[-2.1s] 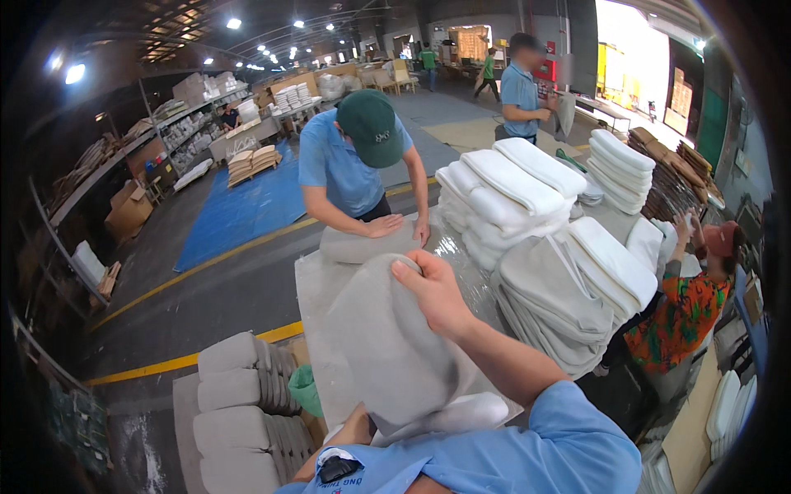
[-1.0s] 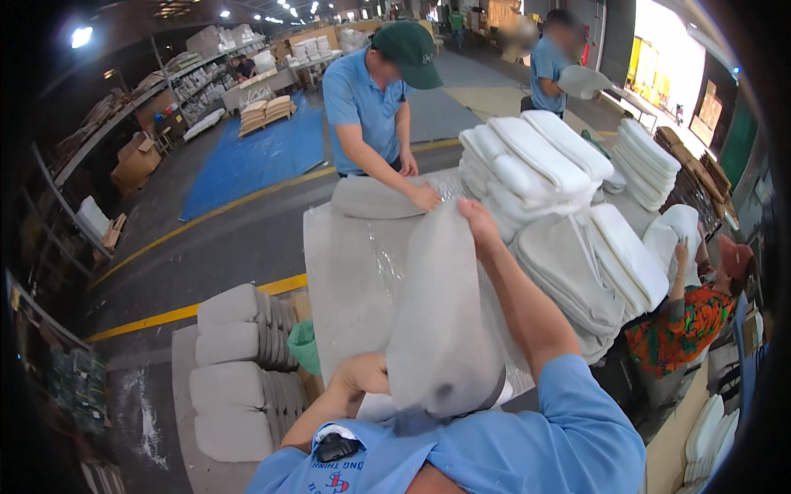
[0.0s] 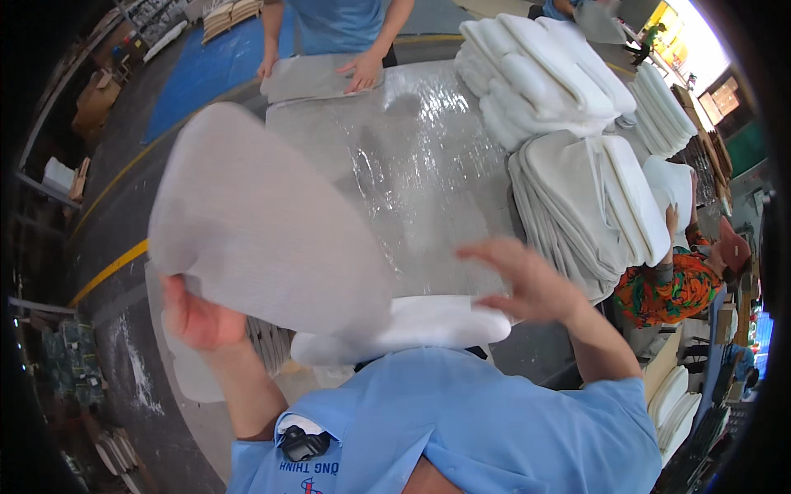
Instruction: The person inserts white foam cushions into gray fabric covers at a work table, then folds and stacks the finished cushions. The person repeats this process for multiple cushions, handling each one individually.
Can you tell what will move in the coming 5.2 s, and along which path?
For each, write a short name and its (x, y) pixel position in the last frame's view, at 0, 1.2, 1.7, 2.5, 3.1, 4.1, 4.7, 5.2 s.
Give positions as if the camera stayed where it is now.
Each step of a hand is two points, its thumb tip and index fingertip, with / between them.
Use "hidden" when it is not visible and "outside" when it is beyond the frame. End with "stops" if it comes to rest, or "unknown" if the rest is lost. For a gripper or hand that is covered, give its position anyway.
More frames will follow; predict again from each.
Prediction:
gray fabric cover: (266, 228) (190, 244) (405, 230) (450, 351) (403, 309) (355, 314) (352, 308) (363, 314)
white foam cushion: (414, 325) (381, 328) (459, 353) stops
left hand: (160, 287)/(163, 244) (146, 239)/(145, 220) (357, 213)/(374, 192) (366, 335)/(383, 319) (332, 328)/(345, 330) (299, 341)/(315, 336) (323, 337)/(306, 304) (321, 337)/(311, 311)
right hand: (479, 306)/(460, 250) (473, 344)/(455, 312) (489, 203)/(474, 162) (541, 374)/(558, 323) (331, 319)/(344, 317) (280, 335)/(289, 331) (291, 288)/(298, 279) (474, 391)/(450, 318)

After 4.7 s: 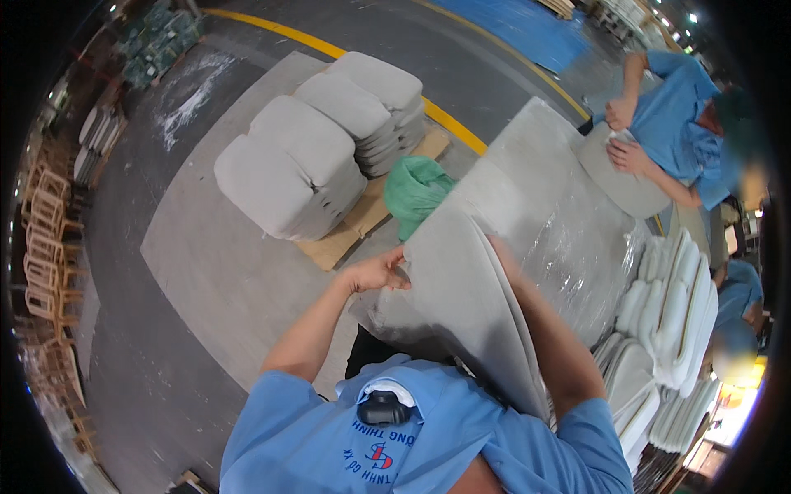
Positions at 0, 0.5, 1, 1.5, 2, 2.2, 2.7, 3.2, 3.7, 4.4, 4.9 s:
gray fabric cover: (463, 303) (472, 319) (489, 310) (501, 314) (497, 319) (454, 326) (420, 321) (461, 409) (444, 387) (447, 371) (456, 371)
left hand: (410, 289)/(426, 251) (403, 284)/(419, 258) (405, 285)/(419, 271) (408, 284)/(418, 275) (412, 285)/(422, 273) (395, 276)/(404, 265) (372, 209)/(382, 198) (461, 411)/(479, 409) (446, 410)/(463, 415) (471, 389)/(474, 396) (481, 375)/(491, 379)
right hand: (459, 241)/(459, 237) (492, 453)/(526, 394) (560, 402)/(571, 393) (569, 390)/(574, 386) (565, 401)/(573, 397) (533, 421)/(545, 416) (489, 417)/(500, 415) (485, 430)/(486, 417) (455, 381)/(450, 352) (454, 404)/(459, 403) (464, 402)/(468, 407)

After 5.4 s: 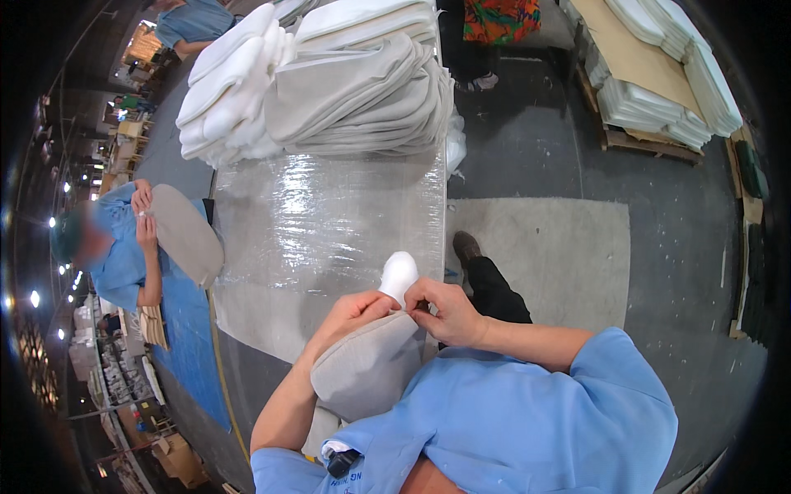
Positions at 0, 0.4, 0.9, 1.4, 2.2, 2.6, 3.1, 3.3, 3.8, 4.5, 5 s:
gray fabric cover: (368, 366) (367, 372) (370, 371) (370, 371) (375, 345) (384, 319) (394, 296) (398, 301) (425, 305) (420, 309) (423, 314)
white foam cushion: (397, 278) (397, 278) (397, 278) (397, 278) (400, 270) (400, 253) hidden hidden hidden hidden hidden
left hand: (392, 303)/(398, 311) (400, 325)/(398, 326) (415, 317)/(403, 326) (413, 318)/(403, 316) (408, 294)/(398, 285) (410, 268)/(401, 267) (411, 246)/(408, 262) (408, 247)/(412, 261) (448, 252)/(441, 261) (457, 250)/(447, 254) (460, 245)/(451, 259)
right hand: (412, 314)/(412, 307) (422, 333)/(413, 318) (418, 323)/(414, 327) (412, 329)/(407, 335) (407, 297)/(408, 290) (410, 267)/(411, 267) (415, 252)/(417, 265) (414, 259)/(416, 273) (449, 263)/(442, 274) (456, 244)/(444, 256) (457, 239)/(439, 252)

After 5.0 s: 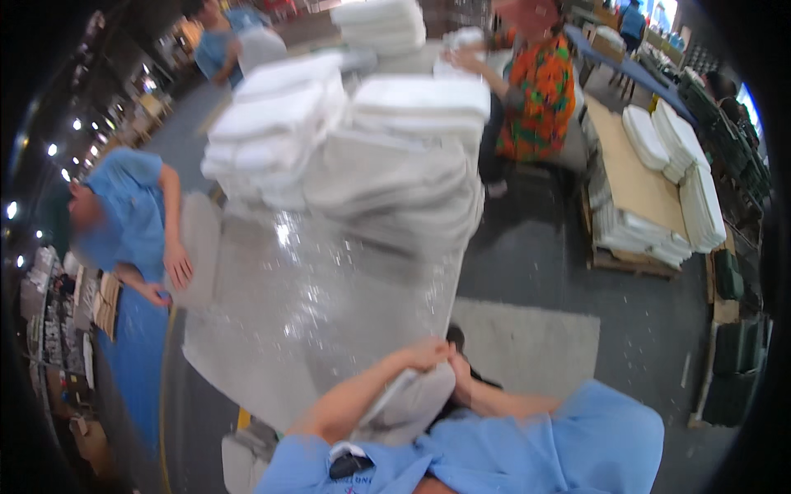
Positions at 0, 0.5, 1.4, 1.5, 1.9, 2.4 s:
gray fabric cover: (408, 403) (428, 420) (415, 419) (411, 418) (400, 418) (366, 440)
left hand: (457, 350)/(444, 359) (454, 350)/(447, 356) (387, 378)/(382, 384) (383, 385)/(378, 391) (360, 415)/(358, 423) (343, 436)/(343, 443)
right hand: (452, 342)/(432, 349) (451, 349)/(445, 357) (443, 341)/(425, 351) (442, 341)/(423, 351) (442, 347)/(427, 354) (393, 429)/(349, 401)

